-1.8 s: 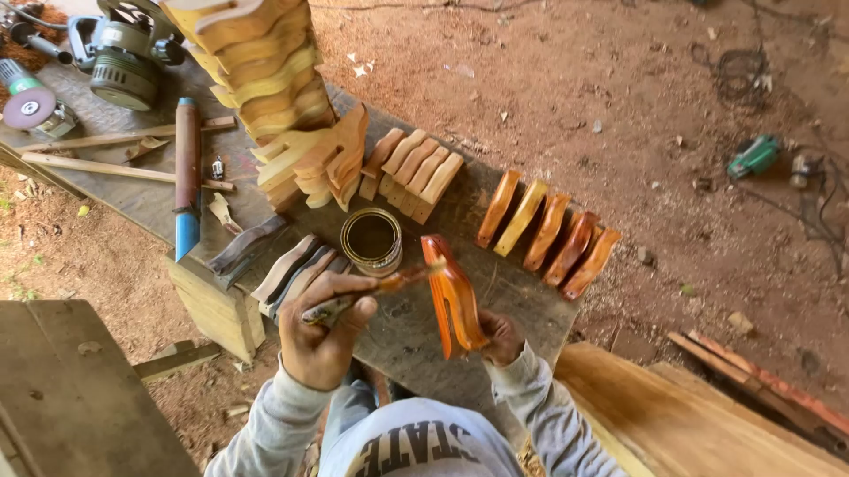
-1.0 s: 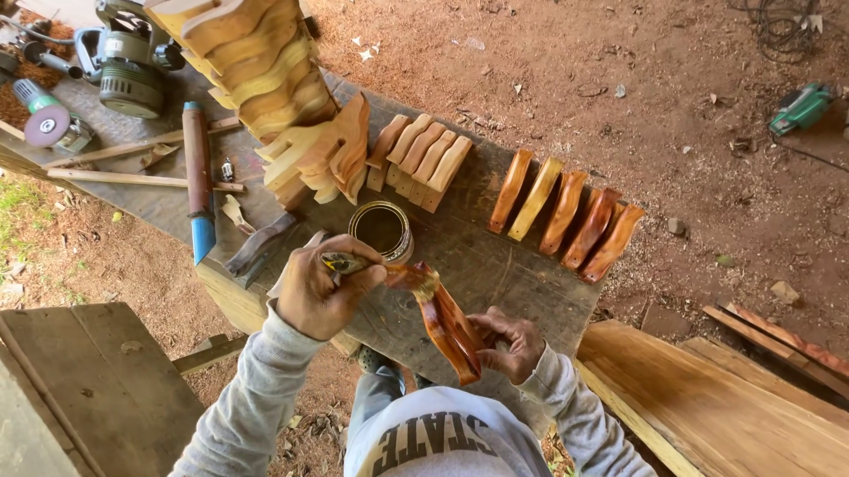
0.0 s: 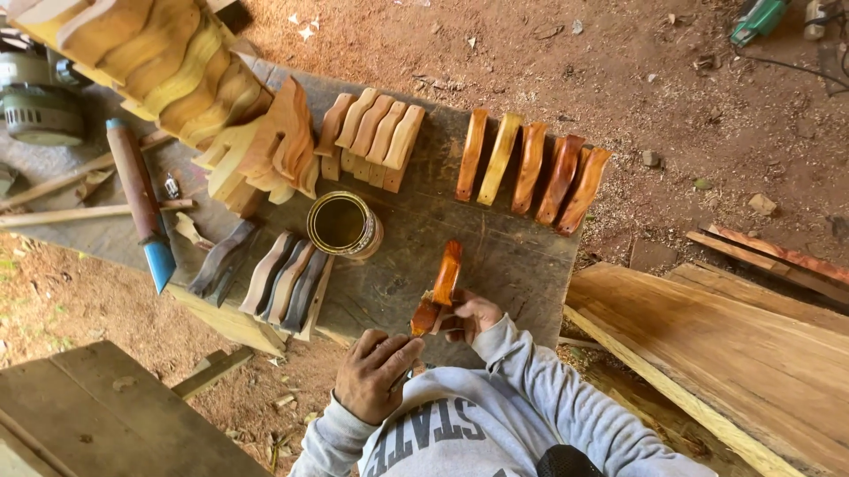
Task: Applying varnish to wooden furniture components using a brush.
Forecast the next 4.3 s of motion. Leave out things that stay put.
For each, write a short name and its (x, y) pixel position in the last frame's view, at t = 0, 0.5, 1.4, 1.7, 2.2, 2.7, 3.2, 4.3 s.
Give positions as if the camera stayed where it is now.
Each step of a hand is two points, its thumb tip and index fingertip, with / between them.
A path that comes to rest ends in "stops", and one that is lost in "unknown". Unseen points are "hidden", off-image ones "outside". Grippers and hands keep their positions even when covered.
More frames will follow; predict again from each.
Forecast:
wooden-handled varnish brush: (417, 334) (422, 333) (418, 341) (413, 353) (398, 344) (400, 334) (360, 344) (349, 322)
glossy red-orange wooden bracket: (447, 278) (446, 276) (456, 264) (466, 261) (470, 268) (457, 276) (460, 261) (466, 282)
left hand: (410, 362)/(420, 340) (425, 361)/(428, 338) (422, 368)/(426, 349) (421, 383)/(422, 366) (396, 347)/(393, 347) (405, 333)/(398, 328) (361, 341)/(353, 350) (361, 339)/(355, 325)
right hand: (462, 314)/(441, 296) (449, 271)/(438, 283) (468, 253)/(456, 258) (484, 246)/(466, 251) (488, 290)/(471, 229) (470, 313)/(459, 245) (490, 268)/(465, 247) (495, 268)/(463, 278)

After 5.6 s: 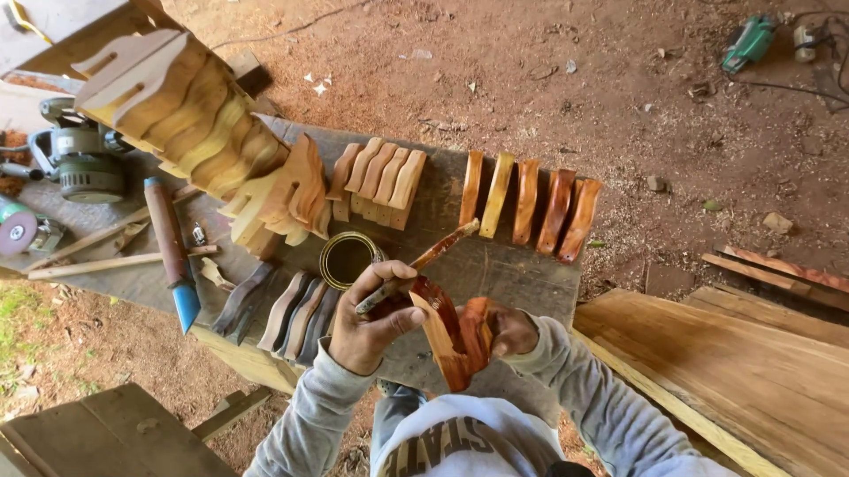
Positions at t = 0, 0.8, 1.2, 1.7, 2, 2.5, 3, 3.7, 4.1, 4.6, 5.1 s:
wooden-handled varnish brush: (414, 268) (371, 356) (370, 310) (373, 358) (361, 347) (382, 348) (374, 344) (367, 400) (353, 317) (354, 330) (315, 305)
glossy red-orange wooden bracket: (451, 333) (464, 293) (457, 327) (458, 336) (451, 345) (462, 317) (455, 323) (471, 311) (454, 331) (450, 345) (460, 339)
left hand: (424, 311)/(408, 271) (370, 353)/(361, 375) (365, 317)/(371, 312) (374, 351)/(367, 374) (367, 340)/(365, 358) (381, 348)/(384, 362) (377, 341)/(385, 352) (371, 404)/(370, 410) (357, 332)/(360, 329) (357, 330)/(362, 326) (322, 307)/(325, 300)
right hand: (496, 353)/(477, 348) (491, 322)/(480, 289) (481, 362)/(453, 296) (483, 367)/(454, 322) (480, 381)/(438, 308) (484, 349)/(449, 305) (483, 353)/(456, 309) (501, 337)/(470, 264) (470, 378)/(449, 315) (469, 393)/(438, 326) (475, 373)/(443, 320)

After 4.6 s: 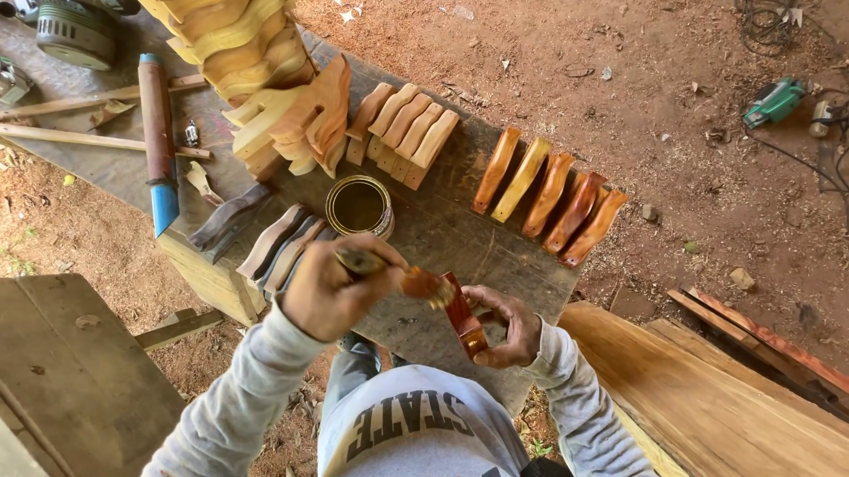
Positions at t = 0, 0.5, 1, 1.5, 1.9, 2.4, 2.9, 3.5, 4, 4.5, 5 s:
wooden-handled varnish brush: (395, 276) (368, 238) (396, 320) (414, 316) (395, 323) (386, 344) (439, 292) (439, 300) (417, 286) (417, 300) (442, 296)
glossy red-orange wooden bracket: (463, 318) (473, 314) (482, 295) (478, 273) (488, 276) (489, 282) (470, 308) (473, 316) (473, 321) (482, 299) (493, 303)
left hand: (399, 277)/(403, 274) (375, 242)/(378, 237) (392, 324)/(395, 320) (413, 329)/(411, 327) (396, 333)/(393, 330) (389, 347)/(386, 345) (443, 301)/(446, 294) (433, 318)/(445, 309) (415, 305)/(422, 295) (418, 311)/(418, 307) (443, 311)/(444, 302)
right hand: (473, 368)/(453, 297) (482, 351)/(460, 292) (503, 333)/(480, 283) (488, 296)/(482, 265) (510, 279)/(491, 268) (501, 282)/(496, 269) (452, 315)/(456, 277) (489, 305)/(449, 295) (488, 312)/(453, 303) (457, 315)/(453, 279) (461, 325)/(454, 288)

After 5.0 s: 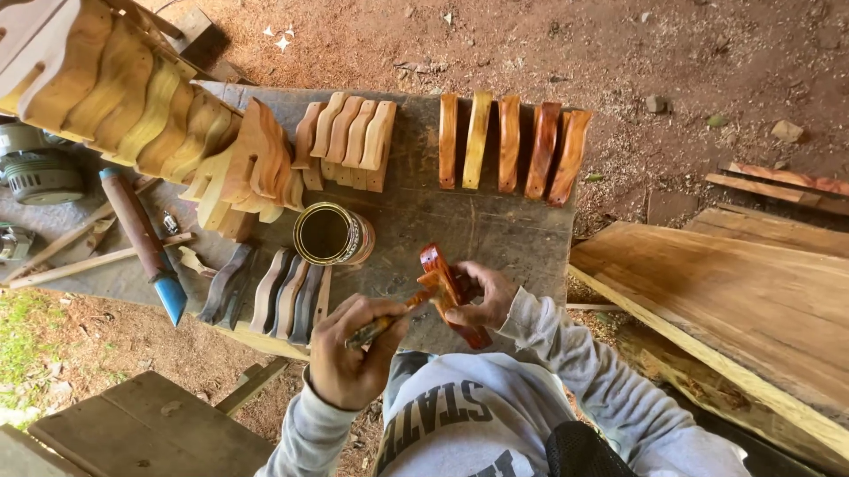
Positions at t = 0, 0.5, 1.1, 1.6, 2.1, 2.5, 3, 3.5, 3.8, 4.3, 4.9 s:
wooden-handled varnish brush: (401, 309) (433, 339) (431, 368) (384, 380) (378, 383) (382, 376) (375, 383) (339, 403) (267, 301) (284, 278) (257, 237)
glossy red-orange wooden bracket: (451, 297) (446, 297) (446, 253) (407, 166) (409, 180) (411, 175) (418, 136) (414, 148) stops
unvarnished pale wooden bracket: (377, 140) (377, 140) (377, 140) (377, 140) (377, 140) (377, 140) (377, 140) (390, 179) (438, 259) (411, 300) (454, 266)
left hand: (407, 323)/(404, 314) (439, 360)/(445, 341) (439, 384)/(443, 374) (393, 397)/(389, 388) (389, 397)/(384, 387) (393, 388)/(389, 379) (385, 395)/(381, 383) (349, 410)/(348, 403) (270, 309)/(271, 308) (297, 274)/(289, 269) (258, 229)/(245, 230)
right hand: (447, 321)/(438, 283) (460, 270)/(442, 277) (444, 249)/(444, 233) (395, 164)/(432, 135) (405, 155)/(424, 133) (426, 218)/(406, 184) (393, 191)/(397, 147) (392, 180)/(389, 198) (455, 282)/(460, 280) (419, 343)/(441, 303) (471, 306)/(486, 260)

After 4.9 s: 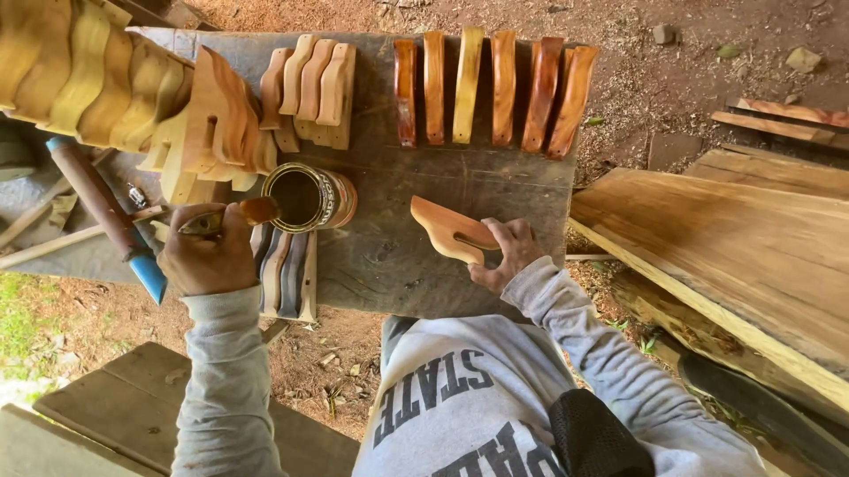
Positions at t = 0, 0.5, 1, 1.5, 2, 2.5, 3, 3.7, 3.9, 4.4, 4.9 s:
wooden-handled varnish brush: (236, 216) (284, 210) (263, 231) (256, 262) (260, 266) (254, 270) (250, 268) (259, 246) (257, 251) (275, 274) (187, 327)
unvarnished pale wooden bracket: (454, 231) (485, 219) (470, 205) (452, 250) (456, 264) stops
glossy amber wooden bracket: (434, 87) (434, 87) (434, 87) (434, 87) (434, 87) (427, 111) (421, 125) (322, 187) (326, 187) (331, 188) (346, 176)
left hand: (236, 207)/(222, 209) (293, 201)/(281, 200) (246, 227)/(238, 237) (232, 270)/(241, 269) (239, 275)/(248, 271) (225, 280)/(231, 285) (242, 261)/(238, 265) (257, 232)/(254, 237) (251, 238)/(244, 246) (293, 280)/(292, 277) (181, 339)/(176, 332)
right hand: (474, 270)/(487, 221) (491, 248)/(540, 186) (469, 232)/(516, 167) (465, 242)/(480, 194) (459, 220)/(476, 190) (436, 88)/(428, 91) (417, 101)/(419, 103) (322, 165)/(320, 161) (328, 164)/(323, 158) (332, 161)/(330, 158) (370, 150)/(359, 142)

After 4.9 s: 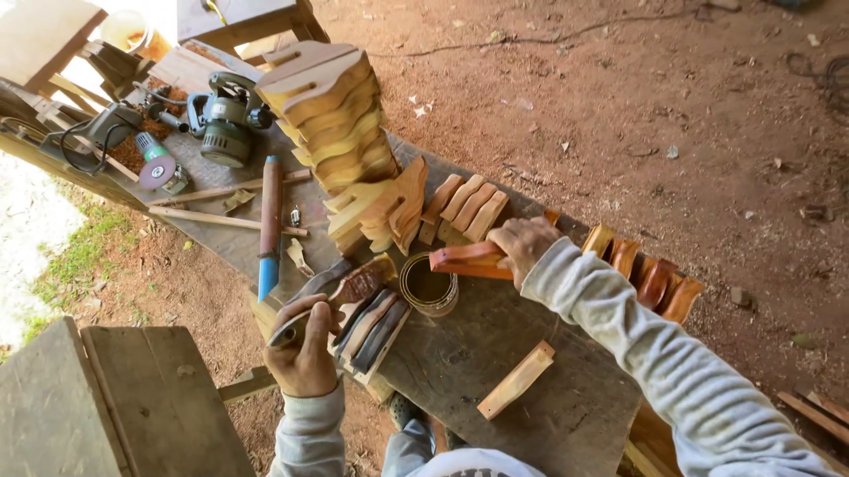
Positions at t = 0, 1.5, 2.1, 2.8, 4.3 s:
wooden-handled varnish brush: (332, 302) (434, 318) (361, 308) (345, 309) (428, 333)
glossy amber wooden bracket: (478, 261) (478, 303) (482, 285) (479, 282) (478, 307)
left hand: (323, 308)/(323, 302) (440, 330)/(435, 316) (363, 312)/(357, 304) (341, 309)/(338, 307) (429, 338)/(421, 332)
right hand: (498, 253)/(494, 243) (497, 302)/(489, 283) (510, 289)/(497, 268) (508, 285)/(495, 264) (506, 314)/(499, 291)

